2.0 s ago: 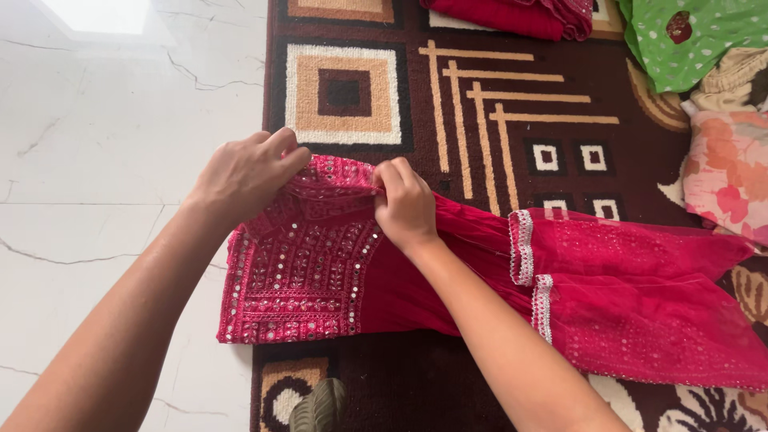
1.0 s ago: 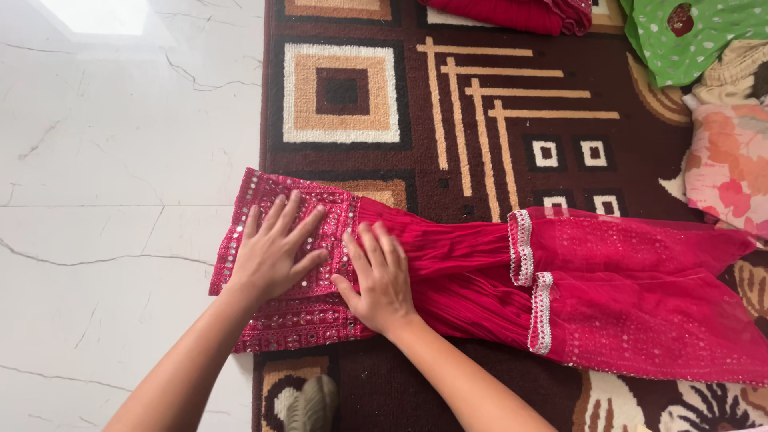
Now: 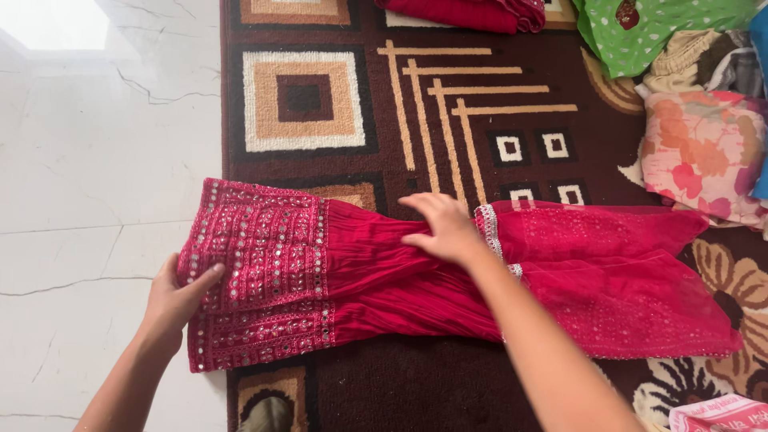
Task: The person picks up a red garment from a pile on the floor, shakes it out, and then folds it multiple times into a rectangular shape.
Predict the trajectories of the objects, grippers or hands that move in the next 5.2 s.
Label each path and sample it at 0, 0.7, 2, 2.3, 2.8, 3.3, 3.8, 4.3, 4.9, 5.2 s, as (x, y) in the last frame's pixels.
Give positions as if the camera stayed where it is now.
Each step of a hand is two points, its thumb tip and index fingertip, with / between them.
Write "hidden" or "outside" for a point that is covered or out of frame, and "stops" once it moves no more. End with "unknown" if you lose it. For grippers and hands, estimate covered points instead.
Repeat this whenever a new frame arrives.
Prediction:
red sequined dress with lace cuffs: (456, 282) (456, 271) (512, 286) (527, 288) (539, 286) (428, 273) (430, 275) (431, 276) (438, 280) (426, 282)
left hand: (220, 269)/(204, 257) (235, 277)/(232, 282) (404, 302)/(398, 252) (417, 307)/(410, 262) (414, 298)/(412, 232) (284, 278)/(279, 208) (327, 284)/(291, 221) (363, 301)/(356, 249) (309, 280)/(272, 230) (297, 281)/(293, 225)
right hand: (401, 239)/(402, 206) (351, 276)/(363, 229) (455, 246)/(459, 232) (470, 261)/(507, 247) (458, 262)/(495, 243) (386, 242)/(423, 234) (358, 256)/(376, 249) (395, 254)/(428, 227) (353, 268)/(390, 217) (505, 328)/(496, 283)

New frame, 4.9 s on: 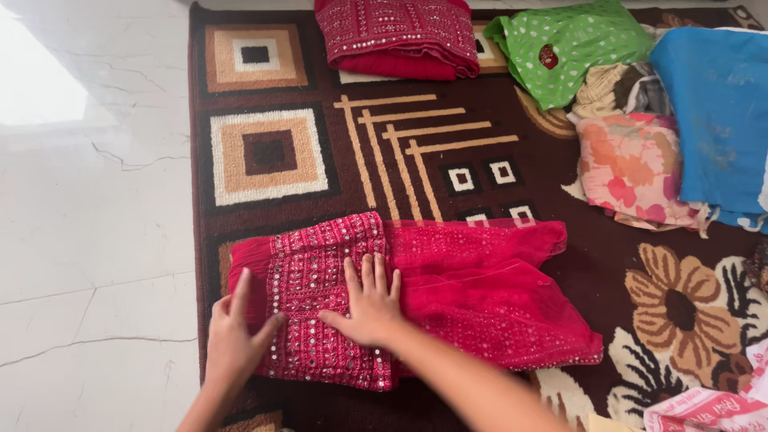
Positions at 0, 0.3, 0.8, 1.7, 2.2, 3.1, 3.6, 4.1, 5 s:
red sequined dress with lace cuffs: (402, 302) (391, 306) (491, 297) (509, 306) (498, 303) (571, 183) (503, 239) (500, 247) (491, 255)
left hand: (281, 318)/(243, 275) (267, 320)/(261, 268) (538, 314)/(529, 251) (543, 328)/(550, 290) (547, 267)/(531, 221) (518, 152)/(530, 125) (412, 300)/(435, 281) (446, 278)/(431, 254) (493, 271)/(483, 237)
right hand: (320, 301)/(351, 250) (458, 337)/(451, 298) (599, 260)/(536, 268) (573, 303)/(601, 294) (585, 312)/(596, 331) (659, 238)/(677, 214) (562, 351)/(560, 347) (564, 289)/(560, 291) (512, 263)/(547, 239)

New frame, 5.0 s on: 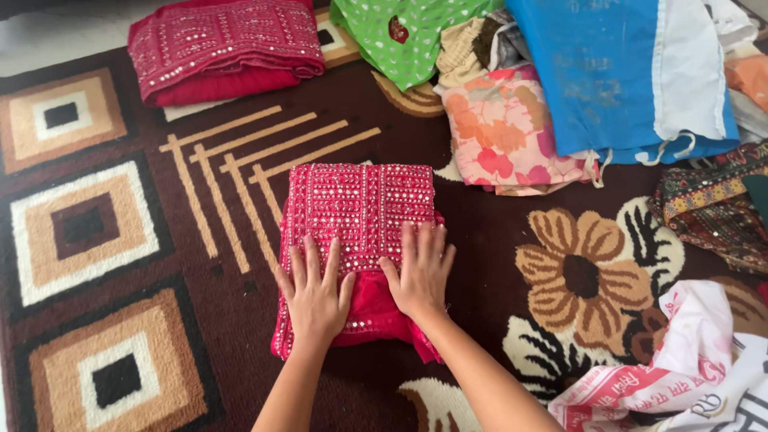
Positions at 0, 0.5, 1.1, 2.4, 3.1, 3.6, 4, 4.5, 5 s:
red sequined dress with lace cuffs: (360, 256) (364, 254) (362, 246) (361, 279) (361, 279) (361, 279) (370, 266) (363, 273) (357, 272)
left hand: (354, 275)/(336, 241) (308, 261)/(294, 269) (330, 274)/(278, 269) outside outside (371, 250)/(331, 203) (374, 270)/(349, 236) (359, 277)/(340, 244) (309, 269)/(271, 265)
right hand: (384, 259)/(415, 223) (432, 263)/(422, 273) (393, 308)/(420, 295) (185, 239)/(232, 68) (236, 17)/outside (421, 245)/(455, 228) (422, 242)/(434, 259) (405, 250)/(411, 234) (403, 248)/(403, 247)

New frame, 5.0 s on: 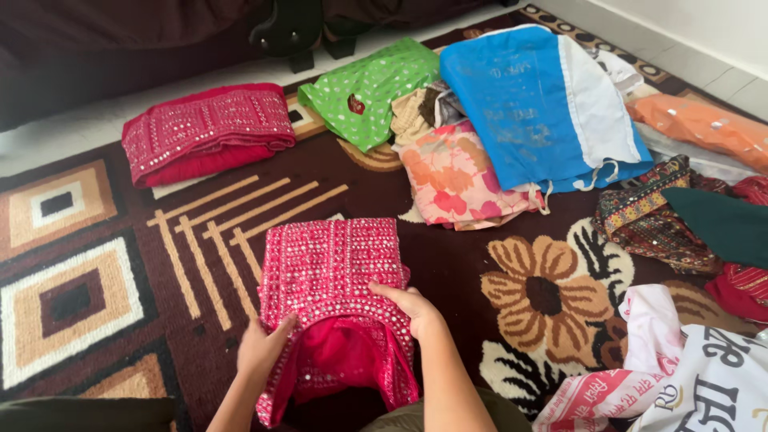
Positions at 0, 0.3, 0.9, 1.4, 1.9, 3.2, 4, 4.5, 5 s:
red sequined dress with lace cuffs: (336, 312) (335, 312) (334, 290) (310, 227) (296, 251) (318, 233) stops
folded red garment with embroidered border: (209, 132) (209, 132) (209, 132) (209, 132) (209, 132) (209, 132) (193, 127) (169, 170) (200, 191)
left hand: (293, 314)/(261, 316) (300, 317)/(294, 319) (303, 307)/(300, 296) (273, 225)/(272, 195) (294, 270)/(283, 236) (198, 265)/(171, 249) (201, 263)/(175, 249) (183, 264)/(168, 253) (132, 245)/(159, 233)
right hand: (373, 284)/(376, 285) (371, 287)/(364, 294) (370, 277)/(367, 269) (339, 252)/(335, 246) (322, 284)/(322, 290) (246, 151)/(260, 176) (222, 135)/(236, 134) (200, 155)/(202, 154) (277, 178)/(277, 164)

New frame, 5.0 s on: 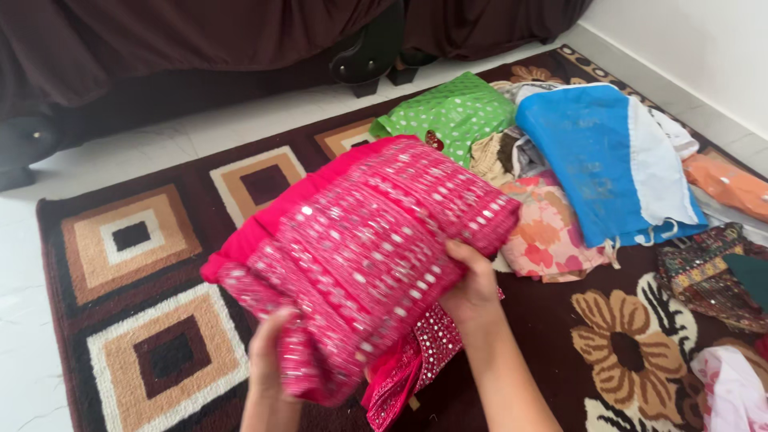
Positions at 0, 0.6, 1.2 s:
folded red garment with embroidered border: (366, 258) (397, 296) (406, 290)
left hand: (276, 312)/(288, 292) (354, 349)/(341, 333) (382, 349)/(353, 315)
right hand: (449, 249)/(431, 227) (466, 317)/(465, 308) (522, 350)/(522, 339)

